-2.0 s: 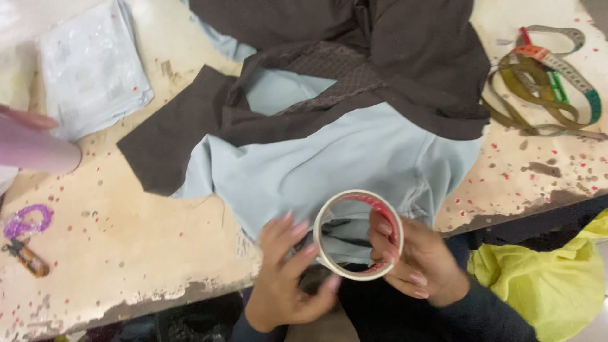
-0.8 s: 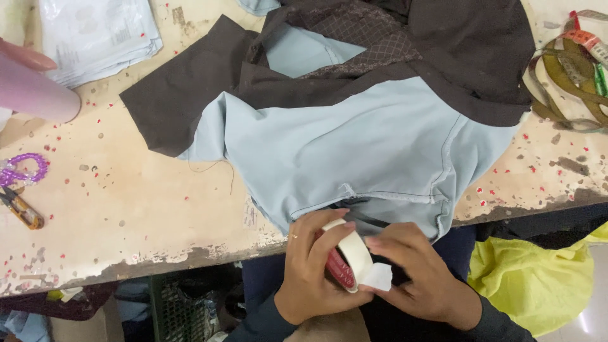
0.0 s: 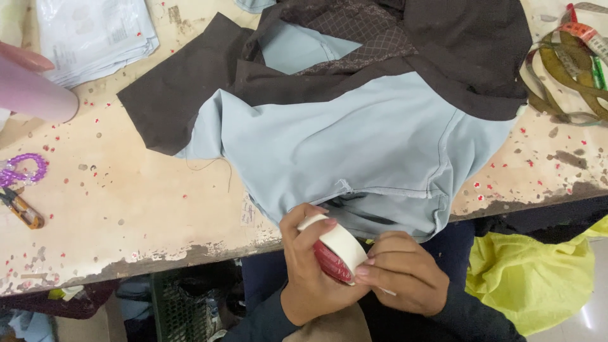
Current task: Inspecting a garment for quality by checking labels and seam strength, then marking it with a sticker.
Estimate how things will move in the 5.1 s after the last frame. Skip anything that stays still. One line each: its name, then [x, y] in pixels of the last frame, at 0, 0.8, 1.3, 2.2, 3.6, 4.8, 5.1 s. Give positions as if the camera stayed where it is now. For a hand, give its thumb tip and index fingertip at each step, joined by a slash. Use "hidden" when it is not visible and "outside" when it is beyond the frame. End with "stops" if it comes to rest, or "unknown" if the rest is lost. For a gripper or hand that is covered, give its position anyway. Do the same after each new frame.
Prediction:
masking tape roll with red core: [334, 250] [547, 145] [589, 140] stops
small piece of white tape: [384, 289] [544, 184] [482, 188] [356, 195] [357, 202] [359, 221] [356, 220]
left hand: [368, 255]/[332, 224] [351, 210]/[345, 189] [341, 195]/[346, 196] [344, 207]/[344, 202] [347, 194]/[346, 198] [363, 224]/[344, 227] [360, 228]/[338, 224]
right hand: [364, 274]/[362, 267] [535, 183]/[521, 175] [424, 204]/[405, 194] [359, 200]/[360, 189] [359, 194]/[366, 198] [365, 218]/[362, 224] [369, 220]/[373, 220]

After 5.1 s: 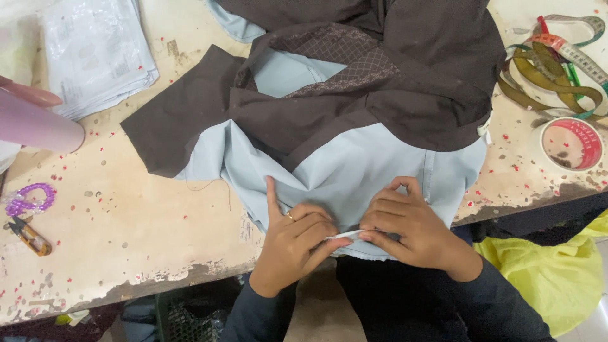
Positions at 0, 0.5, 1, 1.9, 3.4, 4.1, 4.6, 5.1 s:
small piece of white tape: [347, 234] [326, 237] [326, 237] hidden hidden hidden hidden hidden
brown and light blue shirt: [323, 143] [316, 164] [316, 191] outside outside [193, 77] [299, 151] [340, 163]
brown shirt with white collar labels: [399, 19] [399, 19] [399, 19] [399, 19] outside outside stops
left hand: [351, 241]/[332, 239] [316, 257]/[290, 204] [324, 273]/[271, 188] [21, 47]/outside outside [299, 201]/[307, 173] [321, 241]/[303, 192] [335, 306]/[344, 278]
right hand: [361, 233]/[366, 233] [364, 212]/[360, 175] [357, 171]/[360, 112] [397, 203]/[385, 179] [359, 119]/[356, 117] [317, 128]/[306, 124] [431, 125]/[425, 101] outside/[573, 83]

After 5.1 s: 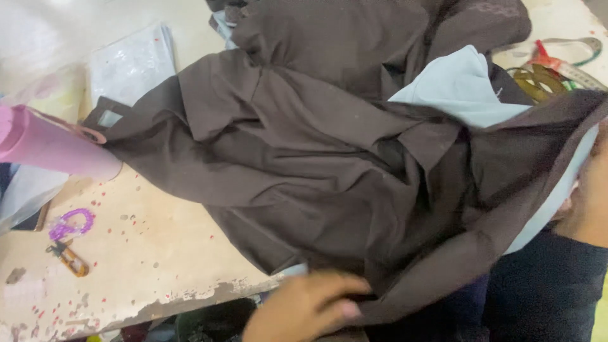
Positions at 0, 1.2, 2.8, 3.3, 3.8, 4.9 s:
brown and light blue shirt: [351, 181] [349, 215] hidden [419, 166] [372, 179] [369, 173]
left hand: [352, 312]/[360, 287] [393, 300]/[399, 271] outside [296, 325]/[297, 318] outside/[253, 336] [268, 159]/[305, 174]
right hand: [602, 121]/[566, 101] [375, 271]/[371, 224] unknown

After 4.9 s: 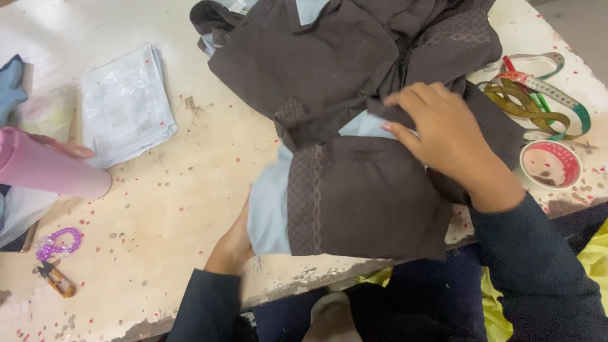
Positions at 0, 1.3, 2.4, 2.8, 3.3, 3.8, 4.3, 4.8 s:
brown and light blue shirt: [351, 185] [269, 192] [149, 118] [154, 131] stops
brown shirt with white collar labels: [361, 62] [361, 62] [376, 112] [335, 168] [335, 172] [346, 173] [351, 168] [354, 171]
left hand: [256, 174]/[294, 187] [260, 187]/[205, 166] [215, 150]/[214, 132] [244, 219]/[236, 196] [309, 237]/[310, 229] [339, 244]/[350, 245] [347, 244]/[351, 249] [336, 248]/[343, 255]
right hand: [374, 144]/[375, 125] [356, 184]/[344, 170] [333, 195]/[327, 193] [352, 247]/[343, 230] [350, 217]/[343, 209] [354, 227]/[343, 225] [359, 246]/[369, 242] [367, 244]/[375, 247]

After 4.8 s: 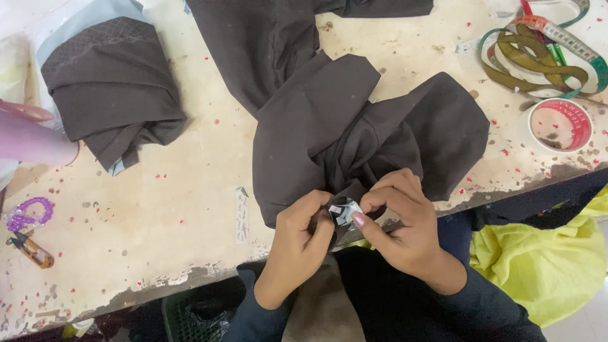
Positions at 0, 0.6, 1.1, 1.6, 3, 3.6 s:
left hand: [322, 215]/[330, 222] [287, 192]/[309, 186] [296, 189]/[320, 198] [316, 175]/[329, 179] [330, 173]/[339, 184] [278, 130]/[259, 107]
right hand: [356, 211]/[364, 214] [359, 212]/[372, 188] [331, 201]/[326, 192] [332, 209]/[334, 198] [333, 180]/[335, 187] [386, 147]/[357, 129]

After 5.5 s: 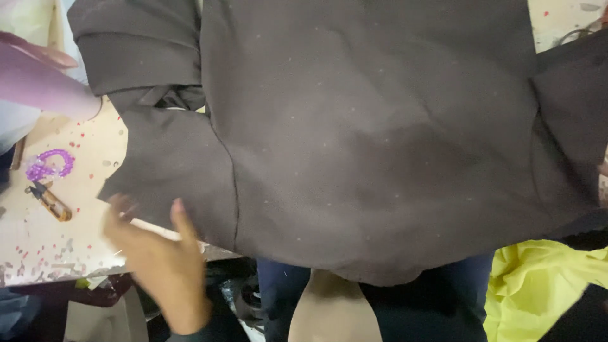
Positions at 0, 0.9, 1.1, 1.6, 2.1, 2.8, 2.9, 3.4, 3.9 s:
brown shirt with white collar labels: [366, 143] [355, 137] [352, 121] [361, 133] [361, 132] [354, 127] [351, 126] [354, 118] [358, 142]
left hand: [175, 204]/[120, 199] [276, 173]/[266, 138] [273, 151]/[263, 116] [323, 246]/[319, 222] [308, 217]/[312, 223] [263, 206]/[267, 214] [260, 202]/[264, 213] [261, 199]/[264, 211] [313, 203]/[313, 169]
right hand: [558, 194]/[552, 160] [475, 143]/[485, 105] [471, 119]/[480, 83] [425, 236]/[425, 209] [446, 215]/[446, 214] [492, 202]/[487, 200] [491, 204]/[492, 194] [503, 191]/[496, 190] [518, 159]/[526, 119]

